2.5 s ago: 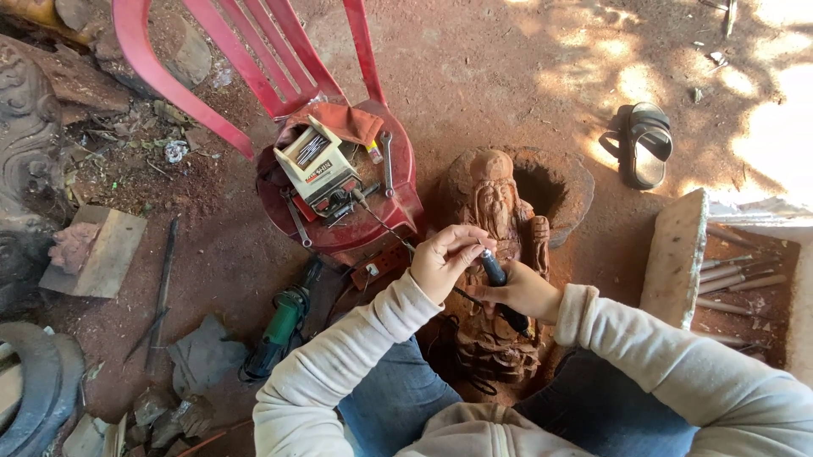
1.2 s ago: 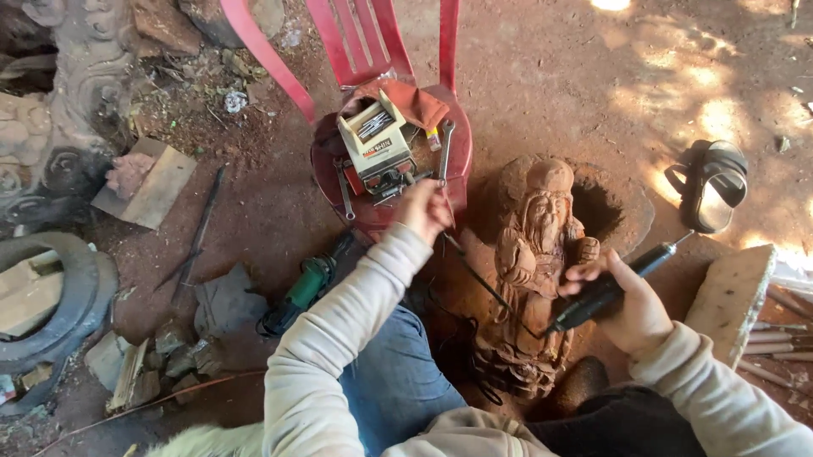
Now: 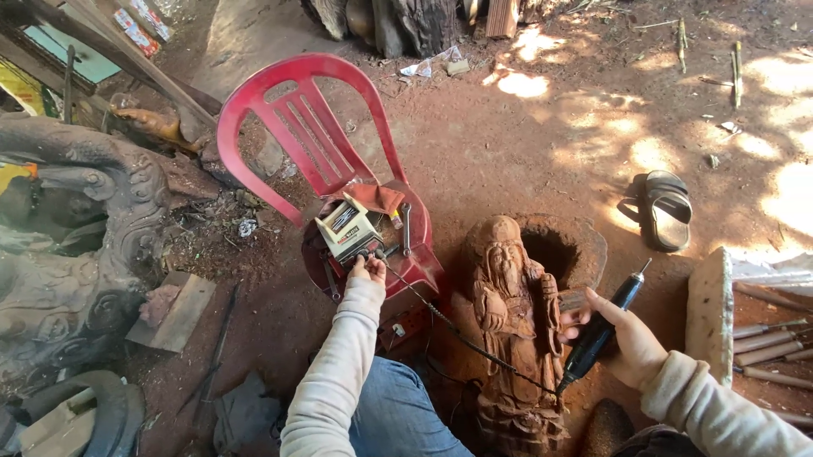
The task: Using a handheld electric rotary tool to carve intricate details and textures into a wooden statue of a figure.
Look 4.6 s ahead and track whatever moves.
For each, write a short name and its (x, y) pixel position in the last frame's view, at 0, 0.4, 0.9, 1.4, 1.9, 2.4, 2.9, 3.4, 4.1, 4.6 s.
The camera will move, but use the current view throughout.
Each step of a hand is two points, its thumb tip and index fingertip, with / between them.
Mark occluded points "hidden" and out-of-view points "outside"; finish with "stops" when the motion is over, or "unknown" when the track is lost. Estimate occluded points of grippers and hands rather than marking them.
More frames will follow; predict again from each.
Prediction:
black rotary carving handpiece: (600, 330) (602, 331) (619, 352) (578, 425) (518, 405) (517, 394) stops
left hand: (357, 254)/(366, 255) (356, 253)/(366, 255) (360, 249)/(363, 254) (360, 261)/(374, 265) (515, 435)/(498, 398) (539, 410)/(507, 369) (532, 408)/(500, 369) (531, 408)/(499, 373) (535, 408)/(502, 368) (530, 404)/(499, 367)
right hand: (592, 291)/(591, 318) (595, 293)/(592, 320) (608, 317)/(606, 345) (562, 392)/(557, 418) (502, 362)/(506, 374) (505, 360)/(508, 373) (502, 358)/(511, 382) stops

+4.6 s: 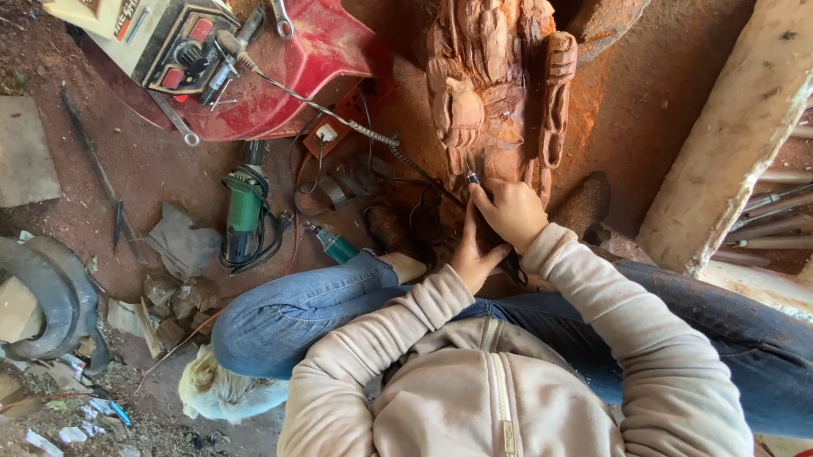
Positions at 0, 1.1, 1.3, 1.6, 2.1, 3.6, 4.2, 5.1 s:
black rotary carving handpiece: (490, 225) (490, 228) (489, 228) (490, 233) (491, 228) (500, 226) (526, 232) (481, 251)
left hand: (508, 234)/(470, 188) (509, 238)/(469, 195) (510, 240)/(469, 198) (512, 253)/(470, 211) (509, 238)/(472, 193) (523, 241)/(486, 195) (539, 252)/(513, 206) (500, 259)/(471, 222)
right hand: (471, 186)/(492, 202) (472, 191)/(493, 208) (472, 193)/(493, 210) (472, 199)/(493, 214) (476, 192)/(495, 208) (488, 185)/(509, 202) (517, 205)/(529, 209) (467, 220)/(488, 232)

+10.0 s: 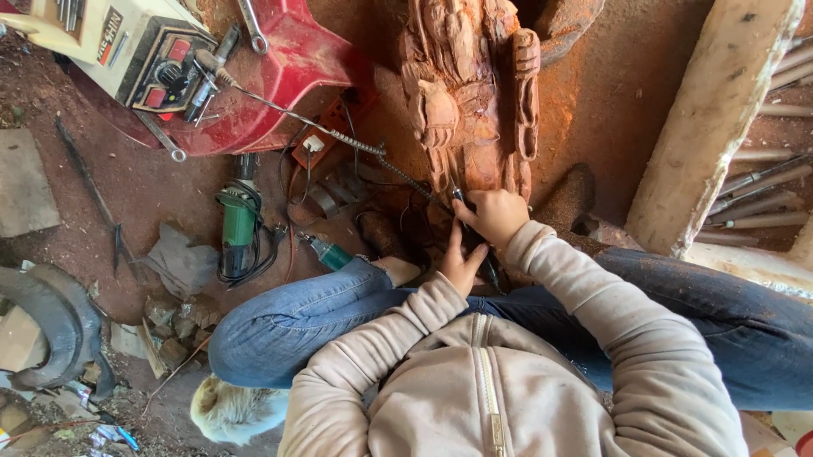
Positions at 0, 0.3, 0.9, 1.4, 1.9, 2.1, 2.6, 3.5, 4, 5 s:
left hand: (488, 241)/(459, 216) (488, 241)/(460, 217) (489, 243)/(460, 220) (489, 235)/(459, 202) (486, 237)/(456, 210) (486, 231)/(458, 204) (491, 233)/(459, 211) (501, 252)/(467, 223) (472, 241)/(445, 208) (468, 250)/(445, 220)

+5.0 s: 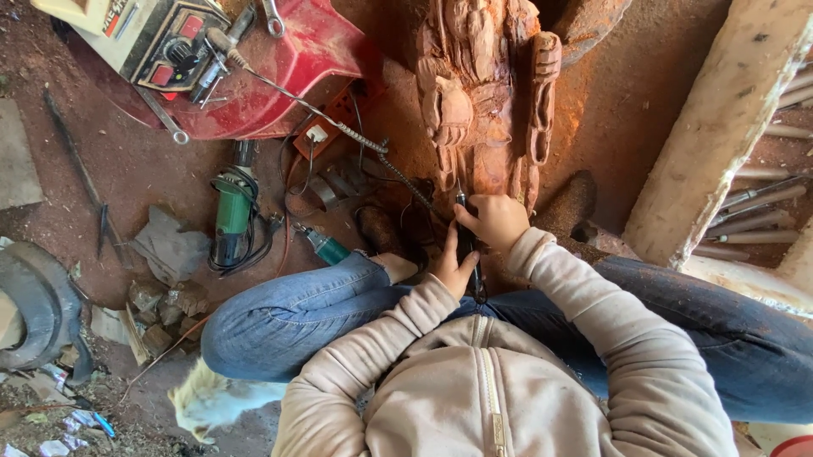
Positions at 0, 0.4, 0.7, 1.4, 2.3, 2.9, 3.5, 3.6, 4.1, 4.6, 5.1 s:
black rotary carving handpiece: (466, 241) (466, 242) (467, 242) (468, 236) (487, 212) (515, 206) (513, 198) (513, 195) (479, 219) (471, 236) (474, 237)
left hand: (470, 250)/(449, 219) (480, 253)/(455, 221) (481, 249)/(455, 217) (483, 242)/(456, 210) (497, 237)/(479, 208) (521, 218)/(497, 182) (523, 208)/(500, 172) (523, 207)/(500, 171) (492, 233)/(469, 210) (483, 249)/(457, 217) (488, 244)/(459, 210)
right hand: (456, 209)/(476, 212) (456, 210)/(476, 212) (456, 210)/(478, 216) (457, 201)/(480, 213) (484, 192)/(498, 175) (509, 181)/(527, 189) (507, 175)/(525, 183) (509, 173)/(525, 180) (473, 202)/(492, 208) (460, 206)/(481, 215) (461, 204)/(480, 214)

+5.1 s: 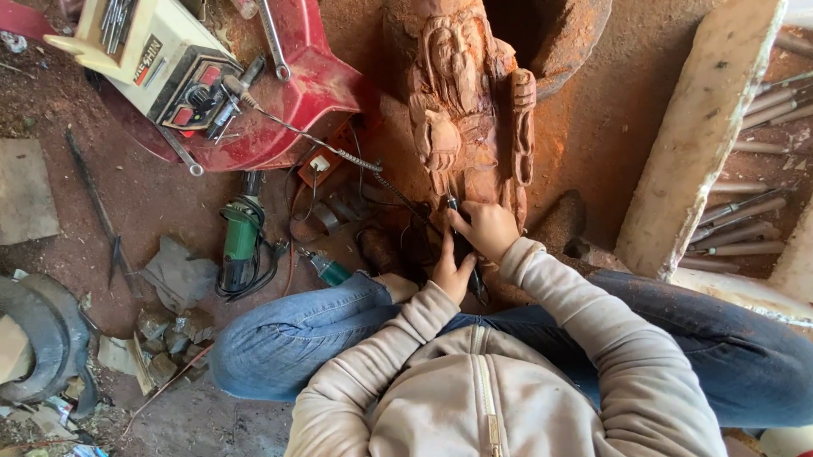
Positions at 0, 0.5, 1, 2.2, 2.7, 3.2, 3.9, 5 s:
black rotary carving handpiece: (464, 245) (463, 242) (461, 242) (461, 259) (458, 255) (452, 265) (449, 257) (468, 232)
left hand: (477, 251)/(448, 219) (480, 243)/(449, 211) (479, 240)/(449, 210) (477, 260)/(452, 235) (472, 262)/(446, 231) (469, 279)/(444, 246) (461, 261)/(436, 229) (475, 249)/(452, 219)
right hand: (450, 213)/(469, 223) (450, 211)/(468, 221) (448, 209)/(467, 220) (448, 228)/(467, 233) (446, 223)/(466, 234) (442, 229)/(460, 237) (437, 223)/(456, 230) (462, 213)/(471, 212)

